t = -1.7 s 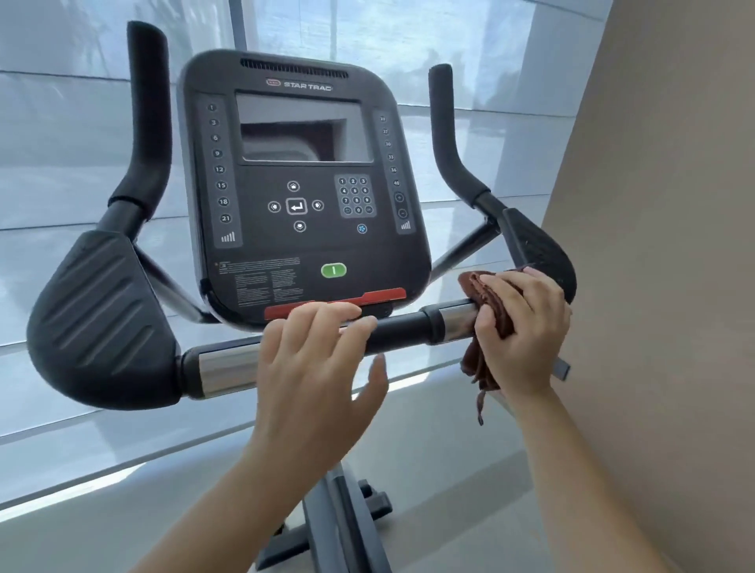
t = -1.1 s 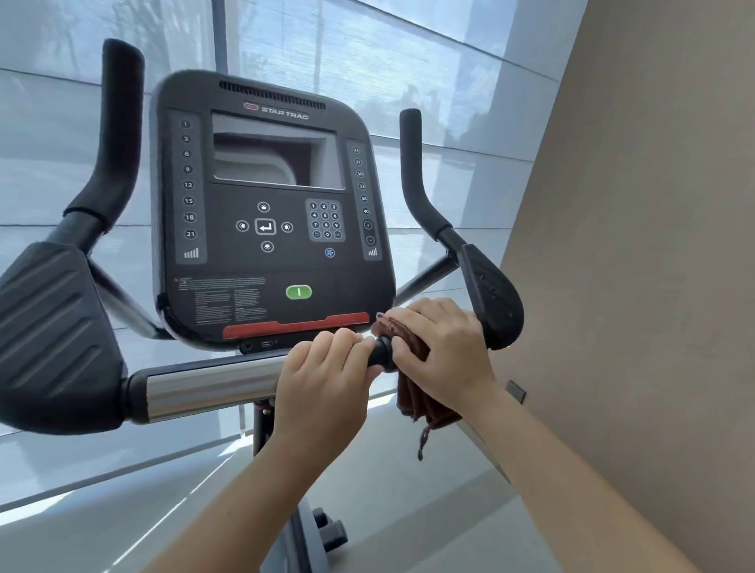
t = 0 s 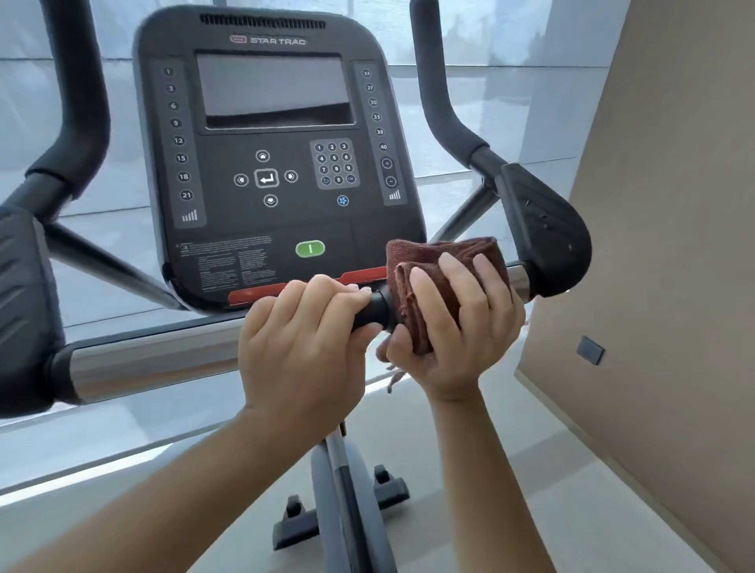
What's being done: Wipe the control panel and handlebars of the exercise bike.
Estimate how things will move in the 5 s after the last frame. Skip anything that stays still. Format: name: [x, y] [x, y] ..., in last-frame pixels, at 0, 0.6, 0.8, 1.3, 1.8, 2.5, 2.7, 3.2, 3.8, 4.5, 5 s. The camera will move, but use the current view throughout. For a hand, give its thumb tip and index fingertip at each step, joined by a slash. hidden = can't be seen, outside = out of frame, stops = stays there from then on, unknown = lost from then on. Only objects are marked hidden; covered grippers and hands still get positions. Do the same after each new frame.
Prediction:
brown cleaning cloth: [439, 289] [491, 283] [508, 281] [500, 281] [469, 318] [396, 340] [343, 353] [298, 387] hidden hidden hidden
left hand: [362, 303]/[354, 297] [364, 302]/[353, 297] [363, 301]/[352, 298] [361, 306]/[351, 301] [363, 320]/[354, 308] [274, 367]/[265, 325] [259, 370]/[260, 332] [169, 416]/[177, 373] outside unknown

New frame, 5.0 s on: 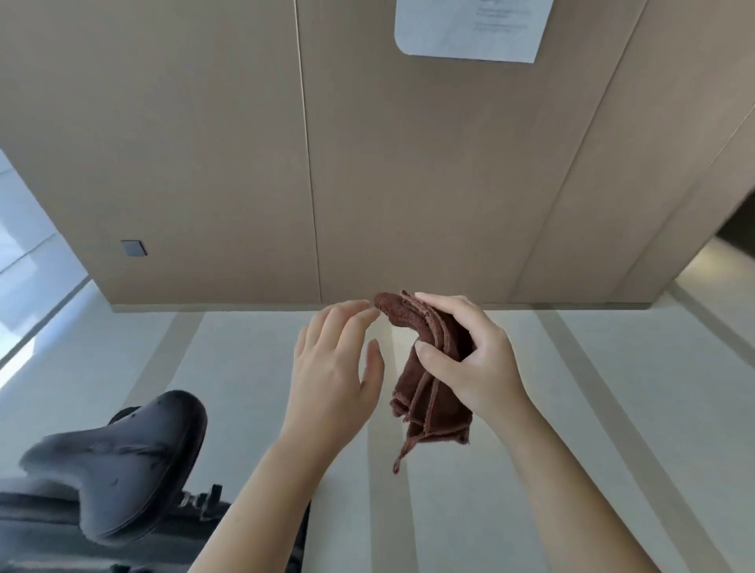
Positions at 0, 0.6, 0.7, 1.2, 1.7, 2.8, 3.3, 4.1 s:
brown cleaning cloth: [432, 372] [417, 260] [390, 235] [304, 173] [237, 125] outside outside outside
left hand: [369, 342]/[372, 314] [373, 244]/[374, 234] [351, 223]/[351, 215] [271, 169]/[268, 165] [206, 133]/[196, 130] outside outside outside
right hand: [416, 345]/[407, 296] [407, 250]/[404, 222] [381, 226]/[376, 200] [295, 169]/[287, 148] [227, 123]/[214, 104] outside outside outside

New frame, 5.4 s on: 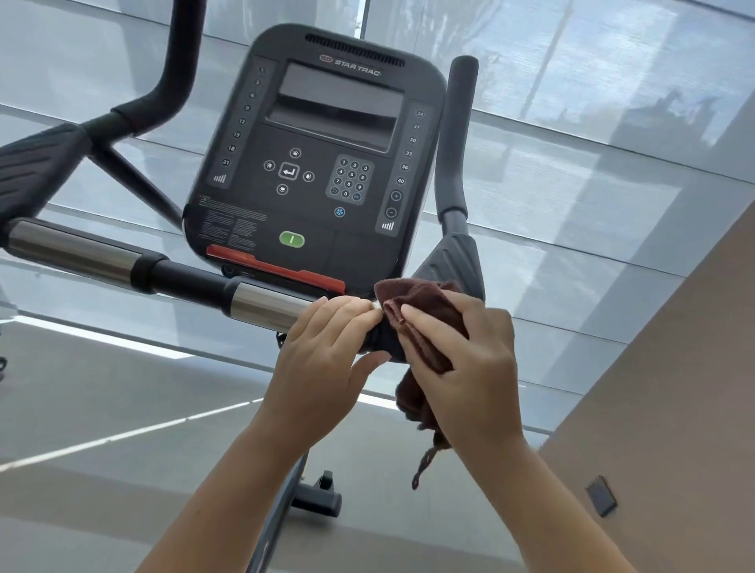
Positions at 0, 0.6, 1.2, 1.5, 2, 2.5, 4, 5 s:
brown cleaning cloth: [425, 343] [458, 310] [484, 279] [482, 274] [459, 328] [439, 325] [460, 311] [485, 276]
left hand: [384, 343]/[372, 315] [385, 341]/[370, 315] [389, 338]/[371, 313] [391, 339]/[372, 315] [390, 338]/[374, 312] [381, 339]/[375, 311] [374, 350]/[376, 318] [414, 314]/[390, 302]
right hand: [407, 325]/[406, 303] [441, 293]/[438, 267] [471, 263]/[473, 234] [471, 259]/[474, 231] [445, 307]/[455, 278] [421, 313]/[438, 285] [458, 305]/[442, 285] [476, 272]/[452, 251]

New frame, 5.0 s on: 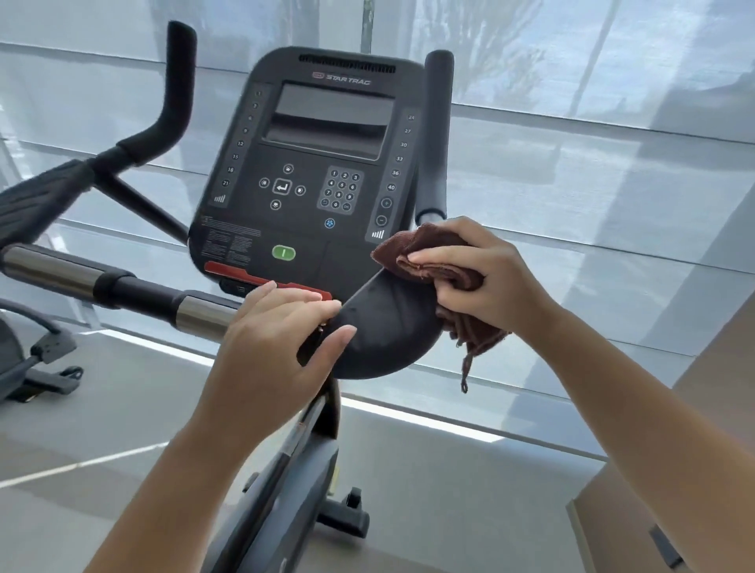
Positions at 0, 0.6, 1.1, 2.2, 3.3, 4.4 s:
brown cleaning cloth: [448, 281] [447, 176] [446, 148] [460, 120] [459, 210] [448, 203]
left hand: [348, 324]/[335, 311] [441, 264]/[448, 231] [430, 256]/[440, 230] [420, 259]/[440, 230] [415, 263]/[426, 229] [412, 267]/[425, 228]
right hand: [439, 276]/[410, 255] [437, 156]/[431, 133] [440, 127]/[438, 100] [456, 101]/[461, 67] [443, 193]/[430, 171] [433, 201]/[410, 194]

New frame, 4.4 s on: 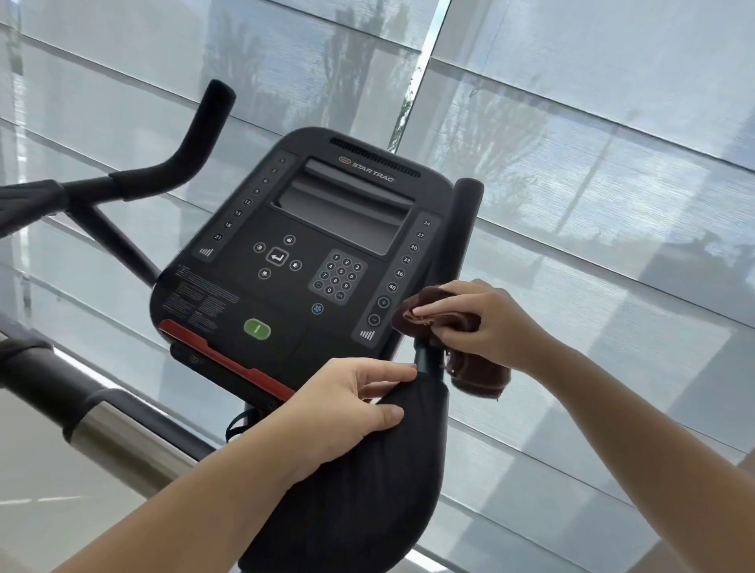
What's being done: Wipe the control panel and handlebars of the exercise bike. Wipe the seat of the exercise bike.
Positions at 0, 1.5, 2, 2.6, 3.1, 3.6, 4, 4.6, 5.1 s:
brown cleaning cloth: [454, 337] [482, 469] [457, 465] [452, 524] outside hidden hidden hidden hidden
left hand: [402, 413]/[426, 369] [403, 411]/[427, 381] [385, 456]/[404, 402] [378, 468]/[394, 420] outside unknown
right hand: [438, 330]/[415, 315] [476, 417]/[483, 382] [432, 427]/[450, 369] [418, 513]/[441, 420] outside/[392, 492] unknown

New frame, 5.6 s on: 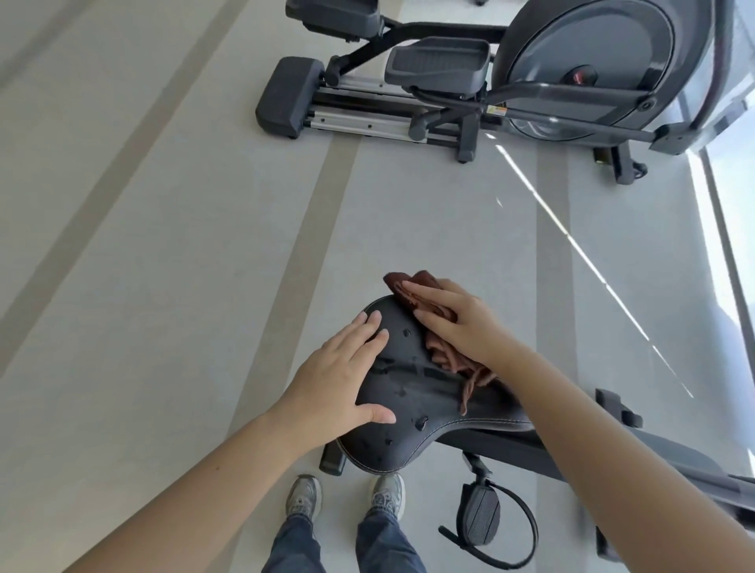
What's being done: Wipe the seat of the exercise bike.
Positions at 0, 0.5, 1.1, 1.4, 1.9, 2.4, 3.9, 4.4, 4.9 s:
brown cleaning cloth: [439, 325] [430, 318] [474, 353] [534, 411] [458, 443] [457, 445] [420, 443] [412, 426] [408, 406]
left hand: [399, 413]/[389, 321] [399, 412]/[389, 320] [402, 408]/[389, 315] [402, 407]/[390, 318] [399, 405]/[392, 315] [387, 414]/[421, 316] [361, 385]/[428, 329] [359, 376]/[422, 328] [359, 361]/[418, 325]
right hand: [414, 310]/[400, 280] [403, 301]/[388, 275] [443, 334]/[427, 307] [515, 371]/[505, 344] [482, 415]/[517, 404] [474, 424]/[511, 419] [444, 416]/[479, 409] [441, 410]/[482, 409] [412, 369]/[440, 354]

